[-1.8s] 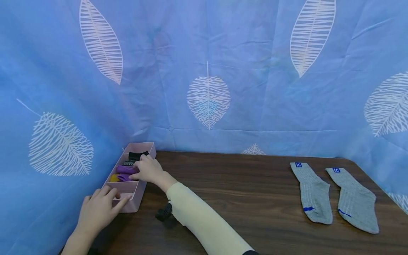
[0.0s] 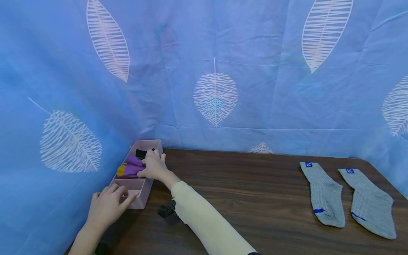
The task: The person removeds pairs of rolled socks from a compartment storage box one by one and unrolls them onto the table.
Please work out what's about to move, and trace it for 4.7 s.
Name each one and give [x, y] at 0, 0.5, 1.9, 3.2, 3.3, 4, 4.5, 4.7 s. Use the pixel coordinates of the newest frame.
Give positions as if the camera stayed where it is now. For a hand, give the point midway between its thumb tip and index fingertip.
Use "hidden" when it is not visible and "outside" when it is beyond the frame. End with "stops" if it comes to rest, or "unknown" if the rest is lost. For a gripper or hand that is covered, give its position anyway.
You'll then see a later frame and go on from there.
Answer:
purple and maroon sock with yellow toe: [130, 167] [132, 160] [183, 167] [209, 181] [210, 181] [209, 182] [213, 183] [215, 182]
left hand: [138, 197] [137, 197] [138, 196] [143, 187] [149, 186] [204, 192] [207, 188] [210, 183]
right hand: [144, 170] [145, 163] [194, 176] [222, 178] [222, 175] [221, 174] [226, 167] [226, 169]

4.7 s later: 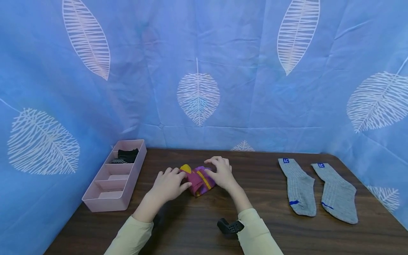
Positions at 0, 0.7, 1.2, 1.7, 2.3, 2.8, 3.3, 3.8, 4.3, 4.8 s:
purple and maroon sock with yellow toe: [198, 180] [202, 176] [207, 180] [212, 189] [212, 195] [212, 193] [213, 194] [212, 192] stops
left hand: [193, 181] [202, 172] [206, 175] [214, 179] [221, 181] [220, 173] [214, 170] [209, 165] [209, 163] [206, 160]
right hand: [209, 167] [212, 177] [216, 188] [218, 206] [217, 221] [217, 226] unknown

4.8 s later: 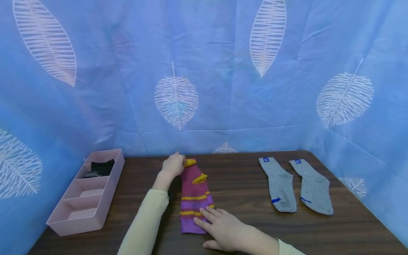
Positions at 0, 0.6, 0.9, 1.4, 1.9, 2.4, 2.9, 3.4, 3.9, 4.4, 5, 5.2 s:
purple and maroon sock with yellow toe: [195, 196] [195, 193] [195, 192] [196, 193] [194, 189] [190, 190] [189, 193] [197, 199] [210, 204] [218, 202] [231, 197] [238, 195]
purple and maroon sock with yellow toe: hidden hidden hidden hidden hidden hidden hidden hidden hidden [205, 200] [218, 196] [224, 192]
left hand: [188, 164] [193, 164] [196, 168] [194, 170] [184, 174] [173, 192] [171, 210] [186, 237] outside [234, 254] [253, 247] [260, 245]

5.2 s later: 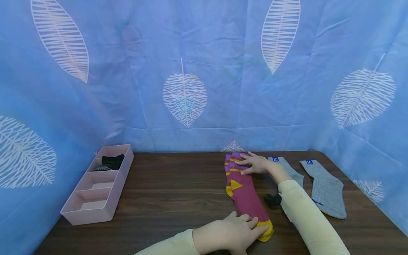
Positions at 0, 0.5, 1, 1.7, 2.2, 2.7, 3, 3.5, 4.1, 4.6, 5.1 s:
purple and maroon sock with yellow toe: [245, 194] [255, 190] [259, 189] [258, 189] [260, 186] [254, 180] [242, 182] [222, 184] [222, 190] [226, 195] [214, 187]
purple and maroon sock with yellow toe: [231, 191] [241, 189] [254, 195] stops
left hand: [267, 246] [280, 242] [283, 243] [283, 238] [283, 237] [277, 239] [266, 240] [247, 239] [247, 245] [250, 248] [232, 241]

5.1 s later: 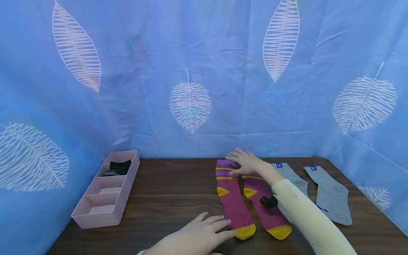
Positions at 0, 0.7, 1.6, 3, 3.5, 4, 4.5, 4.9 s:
left hand: [237, 245] [170, 230] [112, 211] stops
right hand: [232, 165] [218, 178] [173, 182] [129, 165] [126, 170] [127, 171] [125, 164] [129, 160]

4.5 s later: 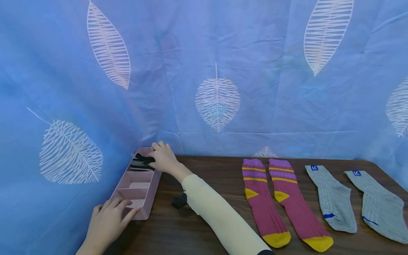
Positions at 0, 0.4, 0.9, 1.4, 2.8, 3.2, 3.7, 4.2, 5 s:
rolled black socks with white stripes: [142, 163] [145, 159] [159, 167] [178, 175] [204, 184] [206, 184] [207, 184] [203, 186] [208, 189]
left hand: [141, 207] [141, 207] [141, 208] [141, 208] [184, 177] [203, 172] [205, 181] [199, 179] [211, 186]
right hand: [152, 161] [156, 157] [170, 166] [188, 173] [216, 182] [217, 180] [217, 183] [213, 197] [210, 212]

